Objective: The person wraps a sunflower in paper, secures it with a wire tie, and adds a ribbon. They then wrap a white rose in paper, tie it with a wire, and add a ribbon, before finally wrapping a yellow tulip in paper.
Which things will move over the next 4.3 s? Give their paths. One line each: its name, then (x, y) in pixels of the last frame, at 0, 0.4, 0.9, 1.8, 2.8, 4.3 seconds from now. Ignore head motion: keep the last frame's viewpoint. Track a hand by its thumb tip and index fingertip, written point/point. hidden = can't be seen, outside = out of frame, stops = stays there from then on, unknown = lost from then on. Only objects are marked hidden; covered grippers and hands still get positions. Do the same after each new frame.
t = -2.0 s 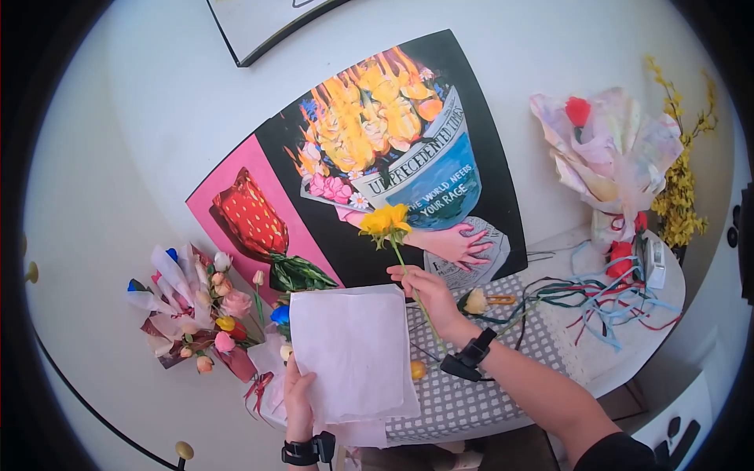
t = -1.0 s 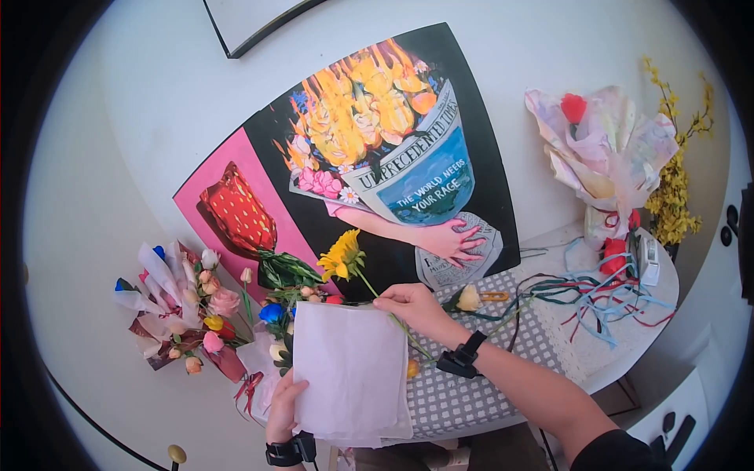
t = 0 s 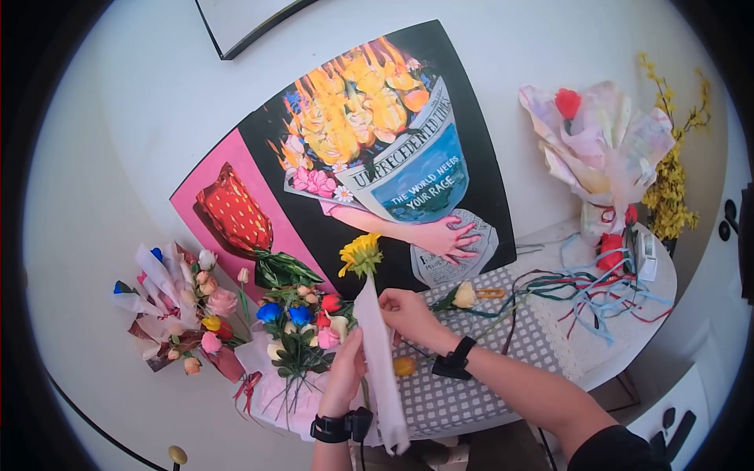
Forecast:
yellow sunflower: (362, 256) (371, 266) (356, 283) (343, 290) (289, 296) (268, 283)
pale pink wrapping paper sheet: (379, 363) (424, 369) (422, 373) (423, 374) (376, 352) (352, 321)
left hand: (357, 332)/(369, 325) (366, 343)/(377, 342) (376, 348)/(384, 348) (365, 347)/(374, 341) (312, 361)/(325, 349) (326, 367)/(336, 360)
right hand: (372, 311)/(380, 312) (372, 326)/(368, 314) (384, 326)/(377, 312) (393, 323)/(381, 306) (385, 313)/(379, 312) (393, 261)/(399, 259)

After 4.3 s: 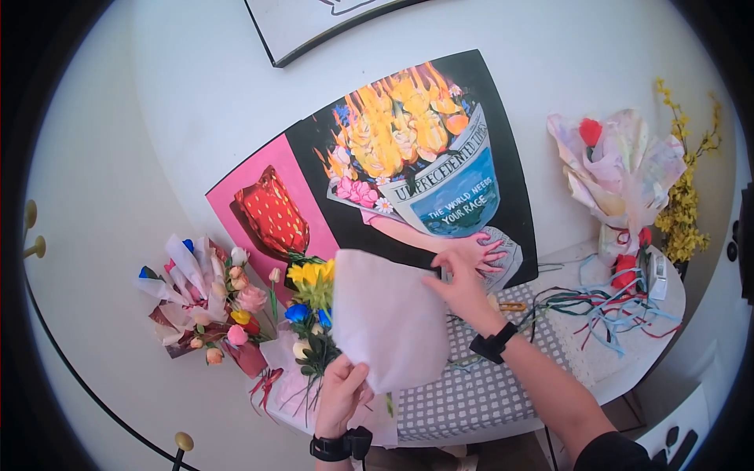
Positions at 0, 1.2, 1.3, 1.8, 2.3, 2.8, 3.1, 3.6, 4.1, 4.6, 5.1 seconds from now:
yellow sunflower: (313, 279) (334, 188) (345, 185) (374, 218) (349, 257) (329, 263) (319, 282) (308, 280) (309, 270) (312, 278) (305, 305)
pale pink wrapping paper sheet: (389, 320) (396, 286) (398, 292) (394, 304) (389, 317) (408, 264) (407, 274) (391, 274) (379, 276) (395, 288) (386, 284)
left hand: (362, 361)/(371, 356) (378, 273)/(371, 265) (369, 291)/(353, 285) (350, 302)/(361, 303) (342, 297)/(356, 293) (378, 312)/(376, 304) (390, 312)/(392, 321) (366, 308)/(375, 319) (358, 309)/(371, 314) (358, 320)/(373, 313) (331, 312)/(343, 303)
right hand: (429, 269)/(434, 267) (427, 253)/(417, 238) (436, 256)/(425, 256) (442, 276)/(441, 277) (427, 303)/(428, 298) (413, 323)/(412, 328) (414, 337)/(415, 348) (404, 342)/(398, 354) (401, 346)/(394, 345) (401, 339)/(396, 339) (407, 329)/(410, 340)

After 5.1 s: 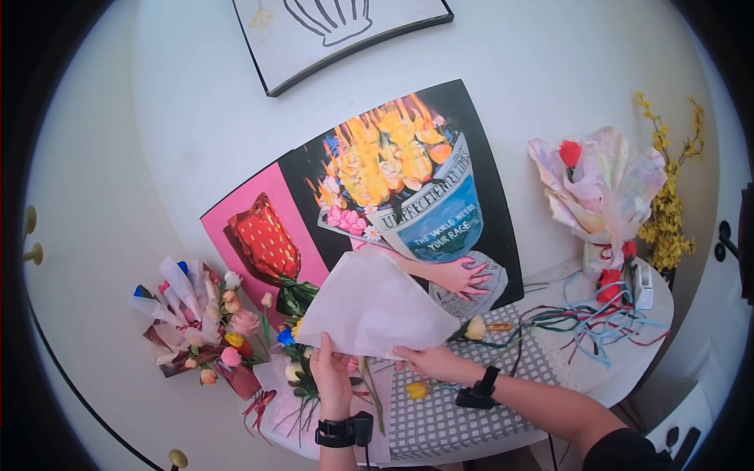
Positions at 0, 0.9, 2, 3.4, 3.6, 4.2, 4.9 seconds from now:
yellow sunflower: (298, 329) (328, 316) (379, 302) (331, 322) (331, 320) (323, 318) (314, 310)
pale pink wrapping paper sheet: (375, 309) (359, 354) (343, 349) (357, 366) (357, 361) (348, 350) (381, 331)
left hand: (323, 335)/(334, 327) (370, 363)/(369, 340) (309, 385)/(342, 351) (308, 371)/(325, 367) (304, 366)/(323, 362) (298, 354)/(316, 350) (389, 353)/(399, 356)
right hand: (396, 351)/(399, 361) (406, 363)/(390, 339) (396, 347)/(388, 358) (397, 357)/(395, 352) (397, 357)/(394, 352) (396, 361)/(384, 349) (390, 365)/(383, 364)

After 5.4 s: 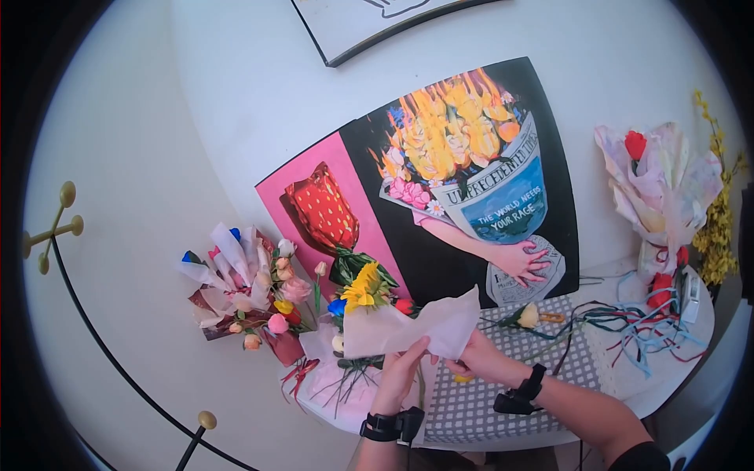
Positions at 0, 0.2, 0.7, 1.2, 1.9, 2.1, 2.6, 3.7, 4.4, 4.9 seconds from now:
yellow sunflower: (365, 288) (352, 300) (326, 309) (340, 323) (331, 319) (331, 313) (341, 312) hidden hidden hidden
pale pink wrapping paper sheet: (412, 327) (430, 309) (402, 298) (411, 304) (414, 319) (400, 336) (405, 329) (380, 342) (379, 349) (403, 356)
left hand: (425, 339)/(427, 327) (428, 338)/(430, 331) (406, 328)/(406, 328) (405, 324)/(417, 322) (397, 327)/(403, 319) (391, 339)/(383, 318) (348, 344)/(334, 331) (301, 353)/(302, 347) (328, 339)/(326, 339) (401, 338)/(395, 331)
right hand: (440, 344)/(434, 345) (434, 353)/(430, 354) (463, 323)/(466, 315) (438, 350)/(447, 338) (438, 349)/(452, 365) (442, 344)/(456, 357) (445, 340)/(455, 353) (440, 356)/(448, 366) (434, 366)/(431, 364) (431, 369)/(435, 369)

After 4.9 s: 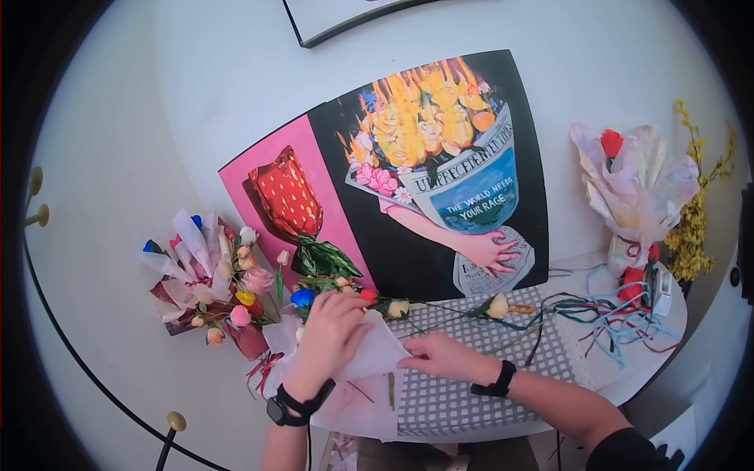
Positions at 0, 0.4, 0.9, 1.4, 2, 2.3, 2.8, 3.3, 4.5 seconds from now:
yellow sunflower: hidden hidden hidden hidden (293, 379) (326, 260) (317, 275) (331, 267) hidden
pale pink wrapping paper sheet: (372, 349) (367, 350) (364, 320) (381, 360) (379, 365) (359, 306) (352, 311) (360, 309) (360, 311)
left hand: (370, 329)/(363, 322) (367, 324)/(354, 324) (367, 349)/(377, 324) (369, 363)/(370, 357) (376, 375)/(367, 364) (331, 366)/(315, 352) (356, 339)/(365, 340) (360, 337)/(365, 341) (366, 340)/(371, 341)
right hand: (402, 362)/(405, 361) (403, 361)/(409, 356) (406, 347)/(417, 353) (399, 366)/(402, 356) (404, 369)/(414, 362) (407, 334)/(400, 353) (404, 346)/(398, 356) (409, 334)/(404, 344) (411, 346)/(401, 339)

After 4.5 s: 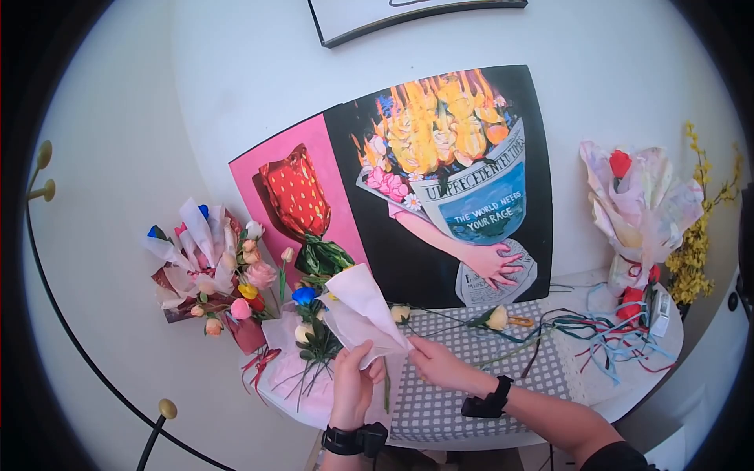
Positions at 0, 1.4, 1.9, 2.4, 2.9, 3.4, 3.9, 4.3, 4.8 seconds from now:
yellow sunflower: hidden (319, 296) (315, 294) (314, 296) (306, 312) (319, 308) (319, 305) (309, 293) (309, 290)
pale pink wrapping paper sheet: (363, 313) (362, 320) (363, 315) (365, 322) (353, 330) (372, 324) (378, 324) (368, 323) (355, 317)
left hand: (367, 342)/(372, 343) (392, 321)/(397, 317) (393, 326)/(400, 319) (378, 323)/(392, 321) (388, 349)/(405, 336) (364, 320)/(376, 315) (361, 318)/(381, 312) (346, 333)/(385, 313) (380, 343)/(394, 336)
right hand: (411, 351)/(401, 343) (408, 362)/(409, 354) (399, 344)/(409, 367) (403, 347)/(425, 369) (398, 369)/(403, 387) (401, 352)/(406, 368) (404, 343)/(398, 375) (405, 343)/(404, 381) (405, 351)/(419, 379)

